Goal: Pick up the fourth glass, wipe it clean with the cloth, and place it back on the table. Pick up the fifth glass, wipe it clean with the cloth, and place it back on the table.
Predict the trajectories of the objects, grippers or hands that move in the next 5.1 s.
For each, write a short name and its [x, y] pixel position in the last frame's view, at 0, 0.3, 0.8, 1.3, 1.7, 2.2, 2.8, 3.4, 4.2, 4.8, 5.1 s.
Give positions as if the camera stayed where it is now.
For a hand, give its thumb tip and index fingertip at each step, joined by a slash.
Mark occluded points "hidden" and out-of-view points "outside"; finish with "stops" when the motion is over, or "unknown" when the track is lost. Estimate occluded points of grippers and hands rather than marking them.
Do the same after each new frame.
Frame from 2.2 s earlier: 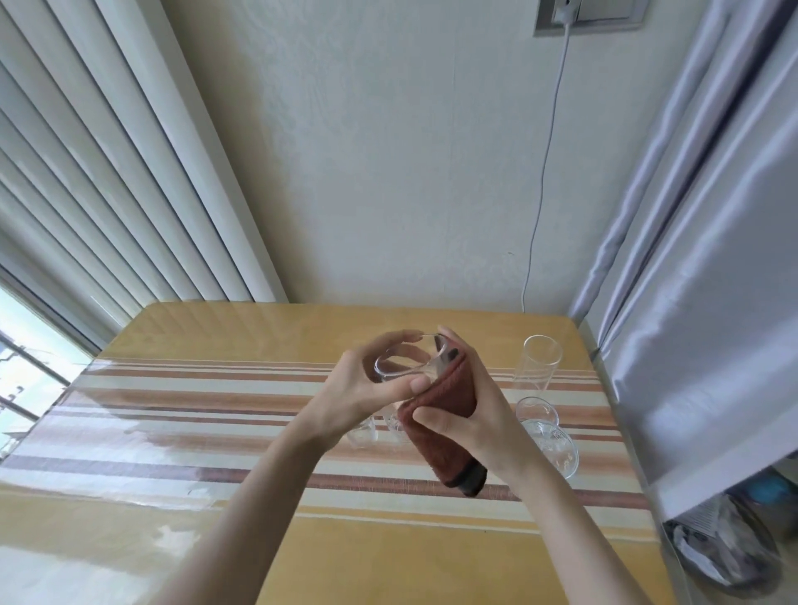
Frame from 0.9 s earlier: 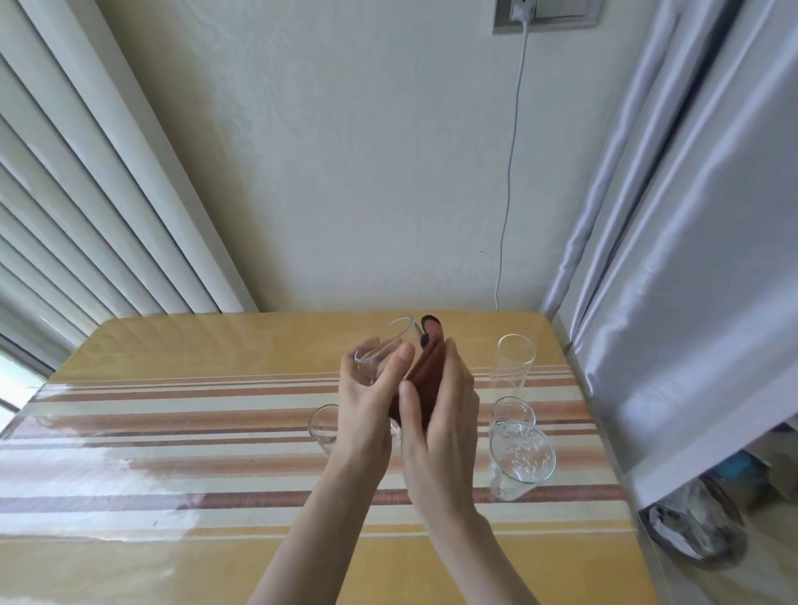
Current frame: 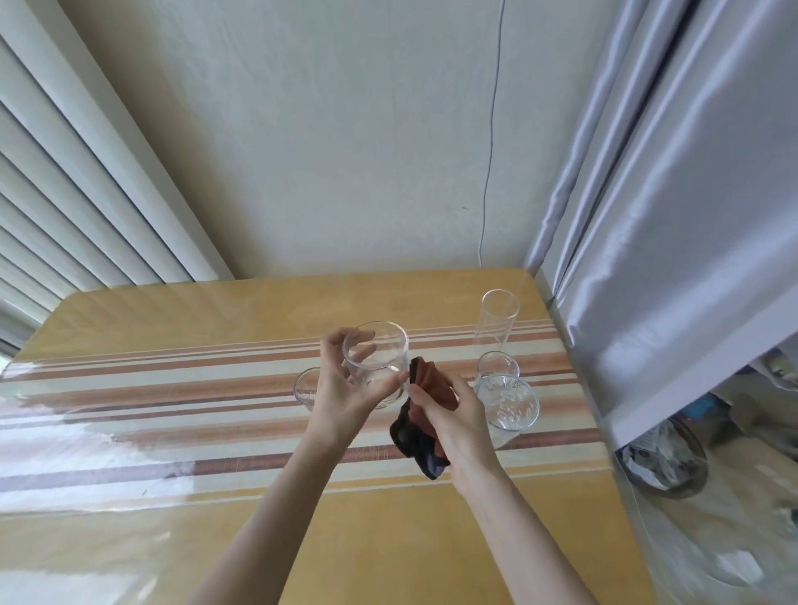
red-brown and black cloth: [421, 415] [477, 465] [466, 454] [460, 440] [425, 421] [426, 427] [380, 383] [401, 430] [412, 384] [414, 375] [398, 397]
short clear glass: [377, 362] [420, 380] [437, 353] stops
faceted clear glass: [368, 383] [368, 383] [368, 383] [368, 383] [368, 383] [374, 380] [358, 391] [375, 406] [387, 399] [392, 389] [375, 401]
left hand: [410, 375]/[365, 334] [444, 401]/[409, 351] [451, 366]/[433, 330] [455, 383]/[436, 334] [372, 389]/[365, 344] [385, 402]/[380, 351] [377, 375]/[367, 333] [375, 395]/[371, 322] [385, 380]/[379, 341] [388, 357]/[378, 347] [378, 356]/[366, 355]
right hand: [407, 382]/[417, 372] [460, 452]/[475, 427] [455, 449]/[461, 419] [449, 436]/[460, 407] [413, 417]/[423, 385] [413, 421]/[425, 394] [385, 364]/[372, 330] [391, 382]/[351, 389] [395, 347]/[383, 330] [404, 350]/[402, 330] [373, 419]/[406, 338]

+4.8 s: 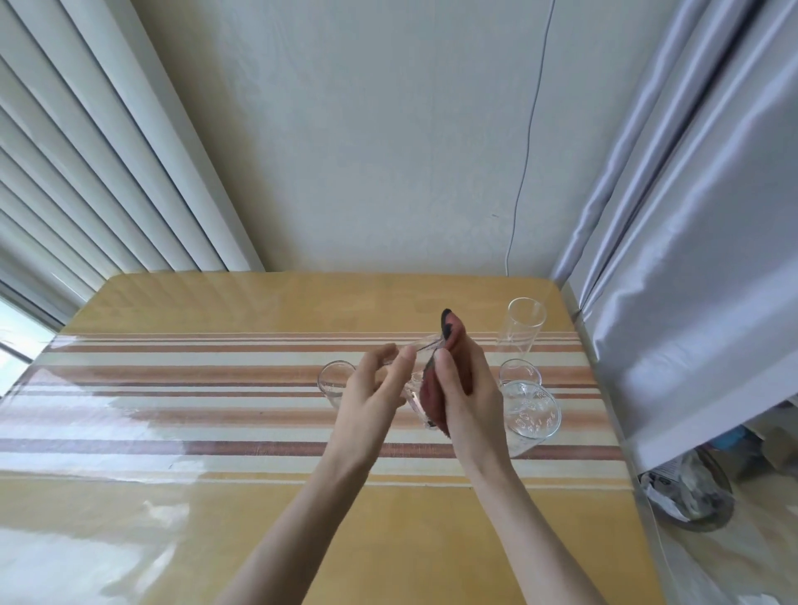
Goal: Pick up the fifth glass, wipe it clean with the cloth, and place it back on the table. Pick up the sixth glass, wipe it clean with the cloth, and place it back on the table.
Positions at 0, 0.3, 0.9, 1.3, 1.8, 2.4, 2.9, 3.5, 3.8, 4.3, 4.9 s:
red-brown and black cloth: [443, 372] [425, 391] [454, 382] [441, 377] [454, 383] [452, 393] [463, 448] [493, 482] [489, 476] [449, 458] [405, 423]
faceted clear glass: [420, 383] [402, 393] [431, 376] [416, 375] [422, 368] [418, 369] [424, 401] [462, 403] [461, 408] [467, 407] [467, 407]
left hand: [419, 352]/[407, 343] [408, 350]/[393, 350] [425, 357]/[402, 319] [438, 360]/[412, 338] [439, 382]/[416, 324] [447, 399]/[420, 338] [448, 435]/[422, 374] [473, 428]/[455, 377] [472, 431]/[454, 380] [401, 430]/[387, 381] [356, 390]/[331, 355]
right hand: [435, 346]/[432, 327] [400, 410]/[436, 335] [411, 408]/[444, 346] [407, 408]/[438, 322] [411, 412]/[433, 353] [421, 417]/[438, 358] [442, 459]/[455, 430] [478, 507]/[495, 464] [480, 502]/[497, 457] [429, 488]/[448, 439] [382, 451]/[406, 404]

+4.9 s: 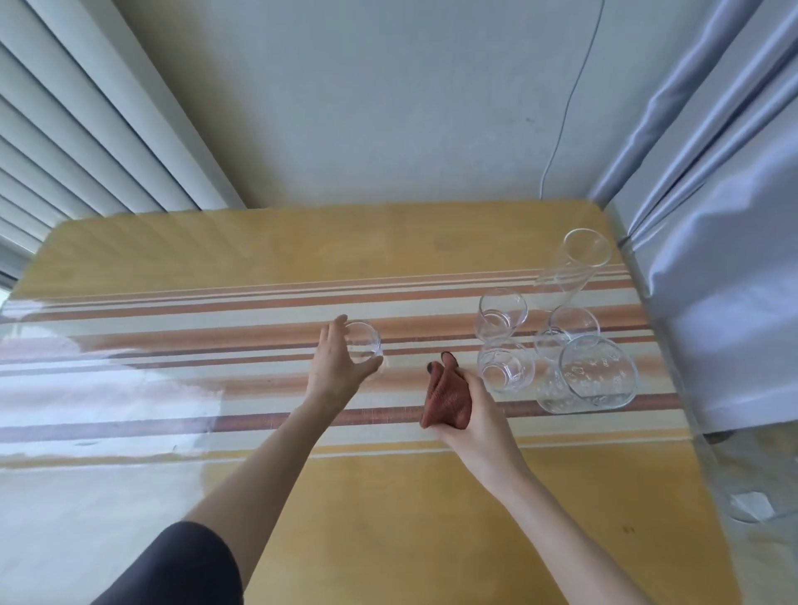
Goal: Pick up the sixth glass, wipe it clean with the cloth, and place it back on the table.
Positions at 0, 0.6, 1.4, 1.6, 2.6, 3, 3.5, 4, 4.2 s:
red-brown and black cloth: [446, 394] [444, 349] [488, 378] [481, 373] [485, 367] [490, 389] [484, 405] [504, 401] [496, 367]
tall clear glass: [363, 347] [408, 366] [452, 379] [437, 350] [450, 371] [443, 367] [450, 399] [450, 368] [459, 382]
left hand: [382, 356]/[345, 314] [427, 327]/[402, 282] [465, 342]/[395, 253] [482, 344]/[390, 283] [497, 359]/[389, 278] [511, 378]/[443, 318] [498, 400]/[448, 314] [515, 369]/[433, 324] [507, 390]/[447, 320]
right hand: [424, 428]/[445, 370] [386, 375]/[427, 278] [426, 423]/[439, 341] [427, 428]/[463, 312] [418, 419]/[455, 335] [417, 454]/[480, 293] [432, 452]/[426, 355] [432, 457]/[499, 307] [432, 437]/[452, 314]

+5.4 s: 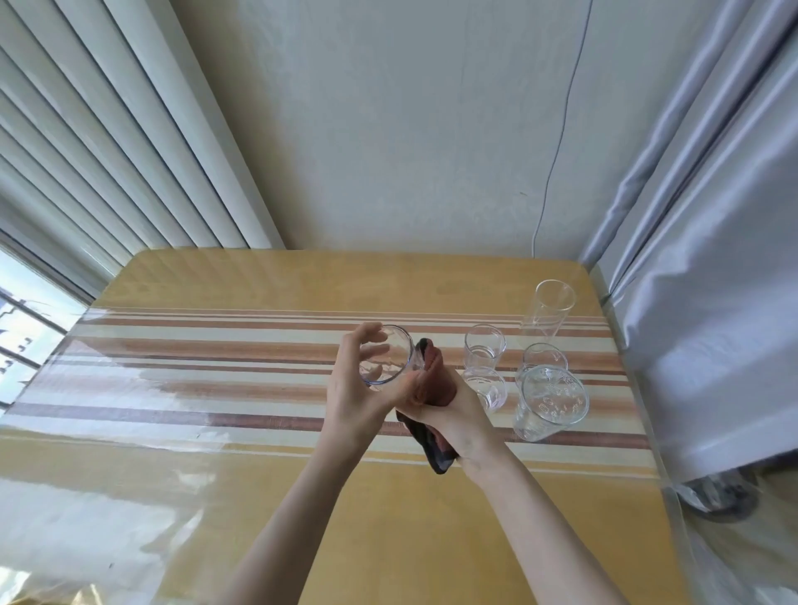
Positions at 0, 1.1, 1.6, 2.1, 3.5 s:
red-brown and black cloth: [429, 394] [559, 538] [557, 513] [482, 450] [638, 529]
tall clear glass: [389, 362] [486, 440] [489, 435] hidden [499, 438]
left hand: [422, 372]/[390, 327] [506, 459]/[487, 410] [522, 435]/[500, 403] [475, 403]/[481, 397] [620, 516]/[585, 463]
right hand: [393, 406]/[407, 374] [524, 519]/[542, 514] [537, 500]/[530, 468] [496, 448]/[470, 410] [660, 458]/[681, 440]

